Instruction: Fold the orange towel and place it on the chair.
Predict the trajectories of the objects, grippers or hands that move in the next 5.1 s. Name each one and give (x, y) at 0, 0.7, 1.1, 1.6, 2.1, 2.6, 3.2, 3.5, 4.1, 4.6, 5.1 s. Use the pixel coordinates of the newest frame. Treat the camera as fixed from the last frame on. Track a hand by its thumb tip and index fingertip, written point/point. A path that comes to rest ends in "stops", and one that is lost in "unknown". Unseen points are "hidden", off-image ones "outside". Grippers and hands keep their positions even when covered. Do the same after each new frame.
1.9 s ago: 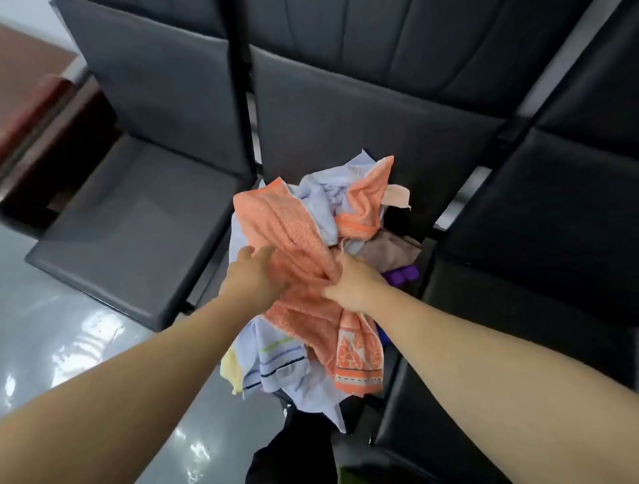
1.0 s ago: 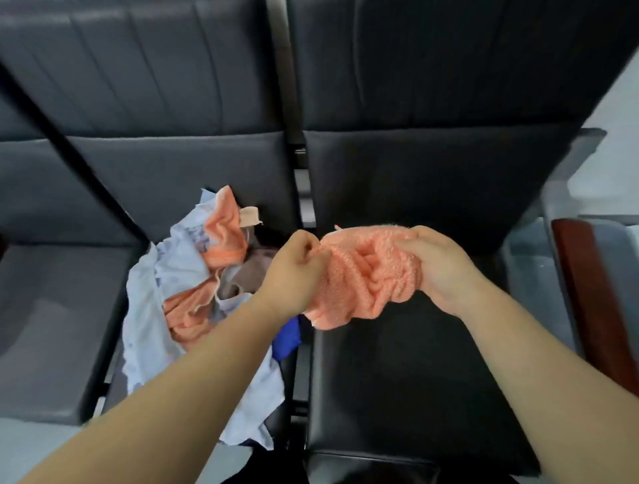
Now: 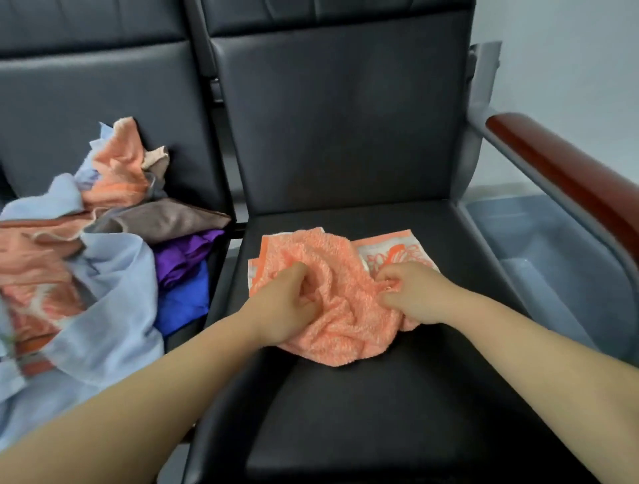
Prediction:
orange towel: (337, 294) (325, 341) (332, 344) (334, 357) (329, 351) (333, 356) (334, 355) (330, 365) (329, 349) (325, 341) (336, 236)
left hand: (318, 302)/(312, 287) (286, 295)/(278, 307) (288, 303)/(300, 293) (267, 309)/(261, 310) (279, 264)/(279, 256) (305, 297)/(298, 282) (284, 265)/(282, 276) (301, 279)/(288, 282) (241, 256)/(238, 261) (265, 259)/(258, 258) (219, 71)/(234, 68)
right hand: (380, 297)/(371, 286) (346, 299)/(347, 272) (346, 274)/(345, 261) (360, 275)/(355, 285) (327, 276)/(344, 283) (320, 267)/(328, 271) (359, 274)/(345, 259) (311, 302)/(340, 298) (336, 284)/(350, 277) (358, 236)/(347, 227) outside

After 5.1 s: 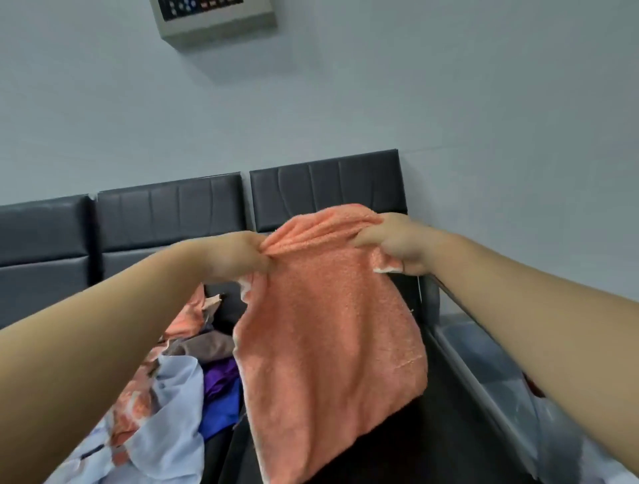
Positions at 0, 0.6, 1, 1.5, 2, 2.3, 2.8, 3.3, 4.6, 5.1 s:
orange towel: (324, 334) (314, 315) (314, 328) (321, 301) (328, 309) (322, 315) (324, 271) (338, 417) (340, 476) (340, 475)
left hand: (279, 273)/(283, 270) (260, 234)/(271, 233) (262, 257)/(268, 254) (272, 264)/(274, 260) (280, 289)/(275, 287) (289, 278)/(293, 267) (274, 266)/(269, 262) (293, 405)/(287, 400) (284, 388)/(277, 392) (279, 391)/(272, 391)
right hand: (345, 245)/(342, 244) (331, 270)/(326, 259) (329, 268)/(326, 263) (333, 281)/(336, 274) (341, 290)/(342, 282) (366, 311)/(357, 300) (357, 253)/(362, 257) (375, 407)/(384, 400) (403, 393)/(405, 397) (400, 392)/(404, 392)

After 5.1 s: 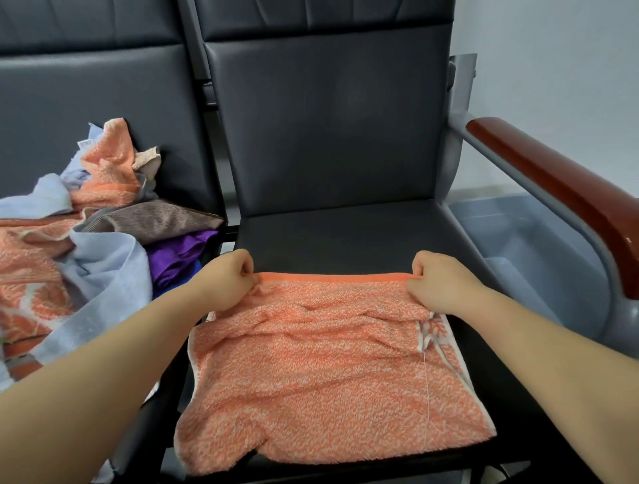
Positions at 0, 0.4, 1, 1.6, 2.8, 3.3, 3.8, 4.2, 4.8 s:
orange towel: (334, 367) (324, 349) (304, 96) (313, 276) (324, 297) (322, 301) (318, 302) (318, 301) (330, 290)
left hand: (256, 277)/(247, 277) (229, 272)/(233, 274) (135, 78)/(146, 80) (202, 281)/(198, 288) (233, 256)/(225, 260) (234, 295)/(234, 291) (223, 293)/(237, 285) (231, 294)/(236, 294) (330, 300)/(311, 296)
right hand: (413, 281)/(418, 282) (402, 264)/(410, 276) (438, 68)/(432, 65) (407, 271)/(404, 279) (406, 252)/(411, 263) (399, 271)/(405, 260) (400, 278)/(399, 266) (399, 279)/(400, 271) (384, 303)/(383, 314)

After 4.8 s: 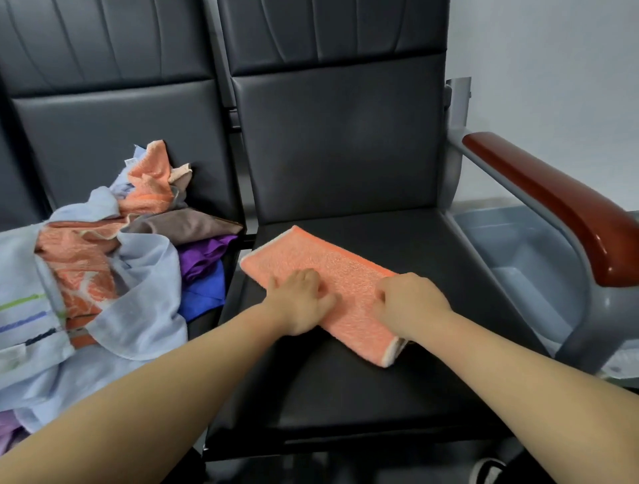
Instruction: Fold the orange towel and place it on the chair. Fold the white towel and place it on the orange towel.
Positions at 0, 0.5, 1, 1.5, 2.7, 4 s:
orange towel: (334, 284) (348, 288) (344, 271) (340, 313) (323, 302) (406, 219)
left hand: (334, 292)/(318, 291) (326, 332)/(336, 308) (323, 316)/(320, 310) (291, 285)/(284, 286) (303, 310)/(295, 315) (248, 263)/(249, 252)
right hand: (382, 295)/(382, 306) (362, 321)/(359, 319) (346, 321)/(367, 332) (370, 276)/(363, 275) (347, 293)/(354, 296) (292, 278)/(286, 259)

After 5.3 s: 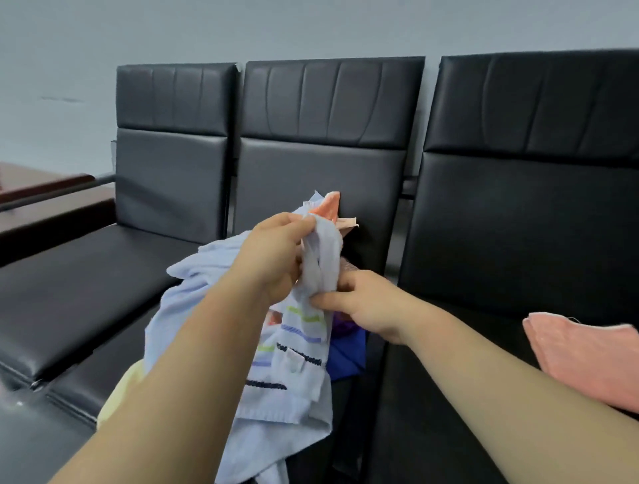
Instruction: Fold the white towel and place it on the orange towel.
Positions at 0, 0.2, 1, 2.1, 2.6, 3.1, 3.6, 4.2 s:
white towel with stripes: (300, 319) (361, 300) (555, 416) (507, 418) (506, 421) (512, 425) (523, 429) (533, 440)
left hand: (309, 222)/(313, 232) (318, 228)/(319, 246) (517, 343)/(489, 348) (504, 463)/(496, 441) (438, 352)/(450, 344) (488, 436)/(470, 425) (492, 367)/(488, 368) (508, 368)/(490, 360)
right hand: (312, 299)/(310, 295) (389, 260)/(378, 263) (542, 350)/(576, 371) (535, 464)/(543, 467) (553, 412)/(556, 417) (558, 422)/(570, 445) (549, 441)/(551, 440) (555, 459)/(599, 458)

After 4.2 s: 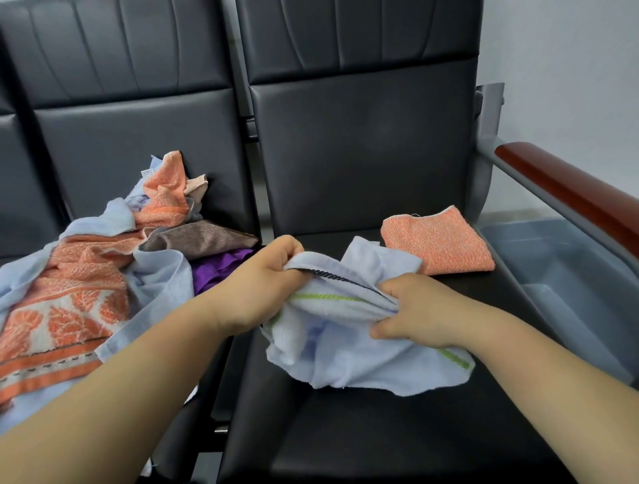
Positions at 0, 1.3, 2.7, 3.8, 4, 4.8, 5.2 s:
white towel with stripes: (354, 324) (347, 305) (354, 276) (344, 289) (341, 282) (311, 161) (338, 282)
left hand: (315, 273)/(302, 271) (312, 314)/(302, 303) (297, 265)/(305, 271) (298, 308)/(288, 296) (283, 262)/(296, 255) (243, 143)/(227, 141) (277, 310)/(267, 290)
right hand: (370, 333)/(397, 318) (385, 292)/(386, 289) (376, 302)/(366, 278) (397, 283)/(394, 291) (377, 300)/(367, 278) (389, 128)/(399, 126) (397, 305)/(410, 286)

